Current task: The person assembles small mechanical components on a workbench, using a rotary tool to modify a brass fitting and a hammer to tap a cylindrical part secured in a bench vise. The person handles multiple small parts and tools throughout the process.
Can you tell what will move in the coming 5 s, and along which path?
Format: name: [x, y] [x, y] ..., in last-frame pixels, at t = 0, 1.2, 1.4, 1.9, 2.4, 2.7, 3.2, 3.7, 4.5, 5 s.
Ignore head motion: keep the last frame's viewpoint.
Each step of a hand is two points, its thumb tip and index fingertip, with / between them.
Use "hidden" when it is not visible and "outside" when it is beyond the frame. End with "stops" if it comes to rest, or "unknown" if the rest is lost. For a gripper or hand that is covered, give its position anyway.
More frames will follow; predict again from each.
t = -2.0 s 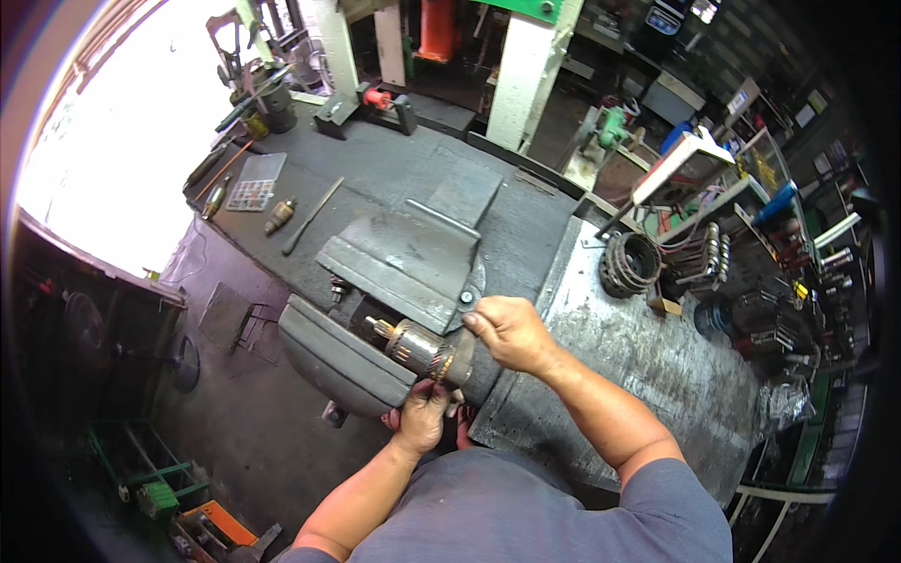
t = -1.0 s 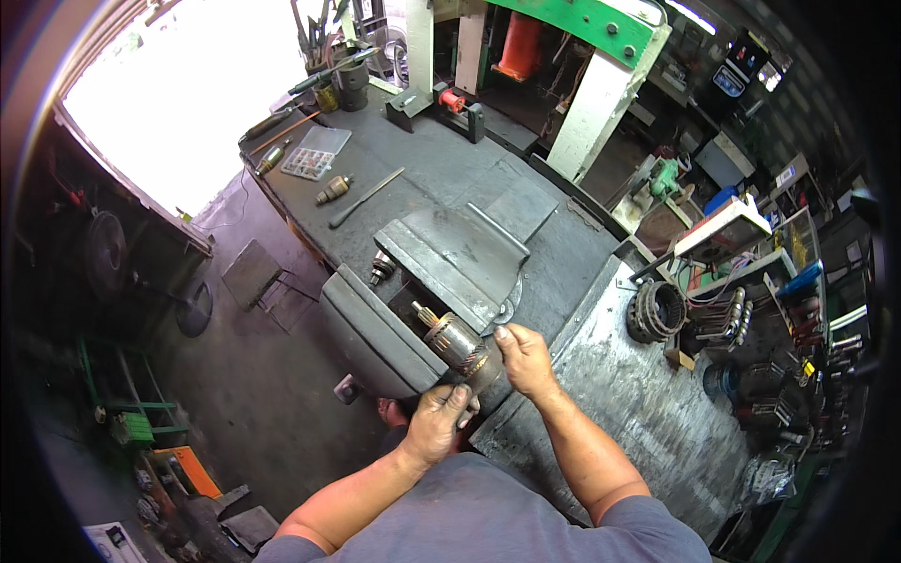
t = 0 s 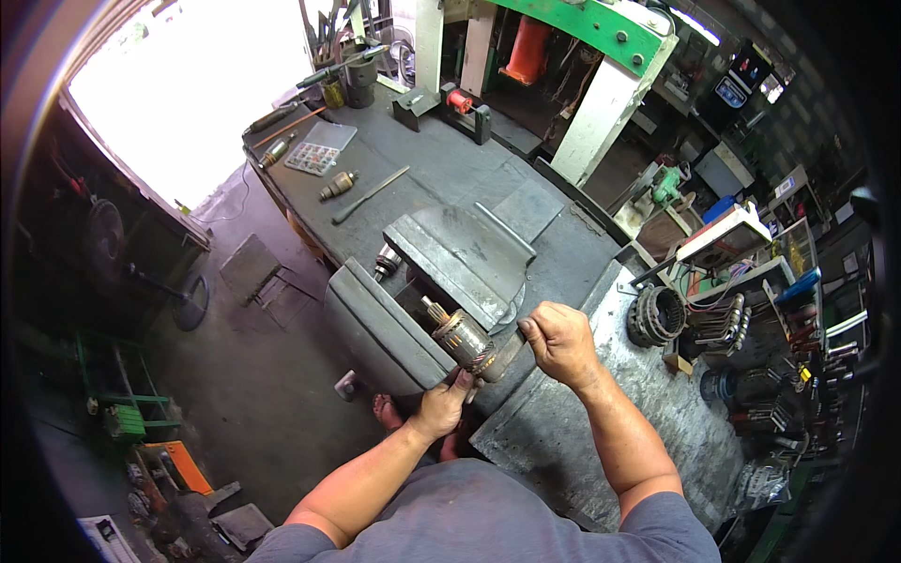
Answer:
sandpaper strip: [503, 358] [481, 366] [479, 364] [480, 360] [503, 381] [502, 360] [507, 371] [503, 355] [480, 362] [478, 358]
left hand: [466, 373]/[474, 371] [458, 367]/[467, 375] [446, 365]/[458, 377] [454, 374]/[461, 386] [468, 405]/[467, 415] [463, 380]/[470, 395] [478, 367]/[482, 366] [462, 367]/[478, 376] [451, 363]/[461, 365] [455, 361]/[461, 371]
right hand: [514, 330]/[531, 337] [493, 346]/[508, 350] [490, 343]/[501, 347] [506, 330]/[519, 338] [540, 349]/[546, 351] [527, 329]/[535, 330] [513, 361]/[536, 360] [515, 329]/[534, 333] [494, 355]/[511, 352] [500, 334]/[515, 338]

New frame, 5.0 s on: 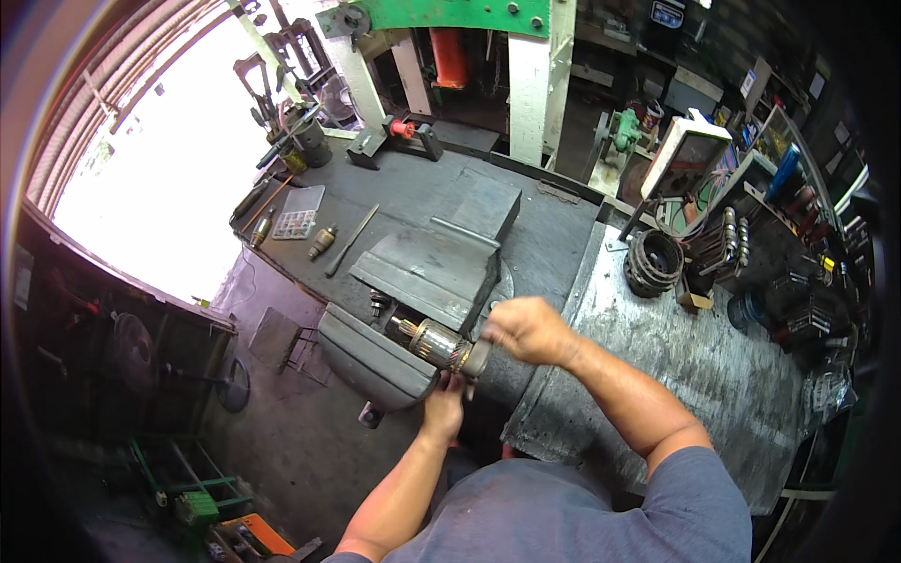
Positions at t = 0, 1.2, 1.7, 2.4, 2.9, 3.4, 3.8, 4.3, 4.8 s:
sandpaper strip: [476, 359] [500, 358] [467, 367] [489, 369] [519, 359] [499, 371] [492, 366] [490, 352] [477, 367]
left hand: [460, 368]/[472, 375] [471, 372]/[485, 371] [443, 382]/[461, 395] [474, 370]/[481, 367] [502, 370]/[504, 368] [475, 366]/[482, 362] [474, 368]/[480, 362] [460, 374]/[473, 377] [456, 371]/[468, 374]
right hand: [481, 331]/[499, 330] [496, 336]/[514, 331] [470, 335]/[484, 345] [491, 353]/[512, 345] [506, 324]/[524, 324] [497, 356]/[514, 353] [492, 350]/[511, 342] [489, 330]/[505, 326] [482, 350]/[499, 344]

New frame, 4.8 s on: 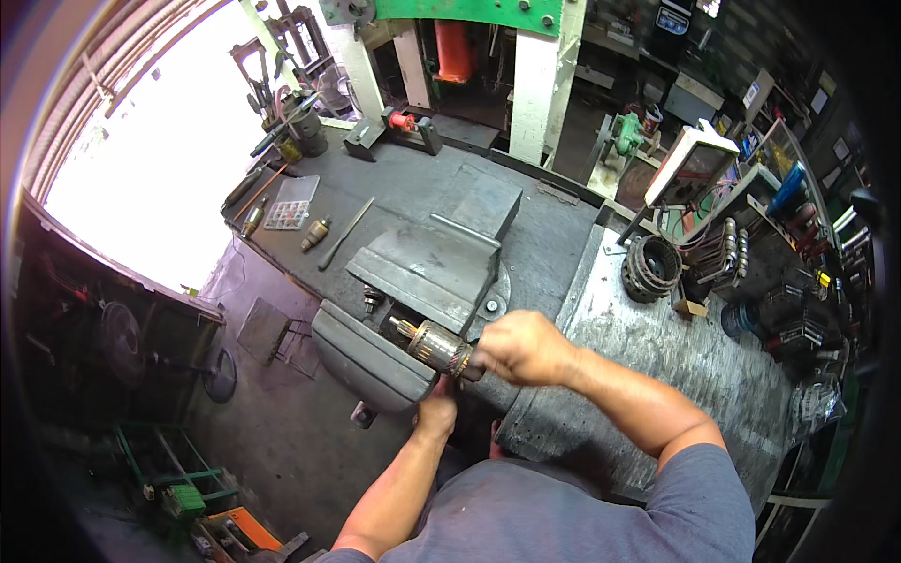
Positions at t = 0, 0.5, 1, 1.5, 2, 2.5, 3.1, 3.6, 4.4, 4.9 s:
sandpaper strip: [473, 369] [479, 356] [475, 370] [475, 356] [510, 376] [584, 393] [596, 384] stops
steel vise handle: [362, 415] [362, 415] [362, 415] [362, 415] [362, 415] [362, 415] [360, 411] [359, 409] [367, 466] [379, 422]
left hand: [451, 371]/[462, 375] [453, 370]/[464, 369] [455, 371]/[464, 367] [444, 374]/[456, 372] [475, 405]/[485, 418] [449, 444]/[446, 438] [376, 433]/[379, 424] [374, 408]/[374, 399] [348, 411]/[364, 422] [423, 426]/[425, 422]
right hand: [480, 352]/[498, 347] [482, 331]/[501, 330] [479, 356]/[496, 348] [481, 324]/[498, 328] [533, 330]/[544, 337] [612, 378]/[624, 381] [532, 372]/[527, 363] [470, 327]/[449, 361] [459, 315]/[436, 344] [465, 320]/[468, 357]

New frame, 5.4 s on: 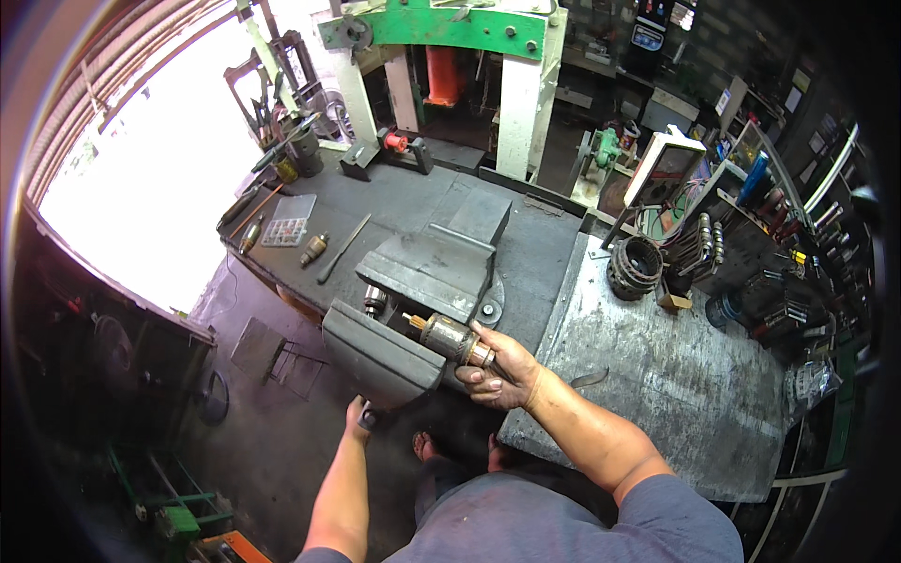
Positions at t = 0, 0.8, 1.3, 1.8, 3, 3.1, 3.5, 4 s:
sandpaper strip: [588, 379] [588, 379] [584, 385] hidden outside outside outside outside
left hand: [374, 401]/[375, 399] [370, 379]/[378, 379] [319, 404]/[321, 403] [422, 485]/[410, 476] outside outside outside outside
right hand: [473, 320]/[440, 341] [520, 344]/[500, 356] [587, 389]/[585, 377] [559, 378]/[559, 364] outside outside outside [432, 553]/[416, 550]

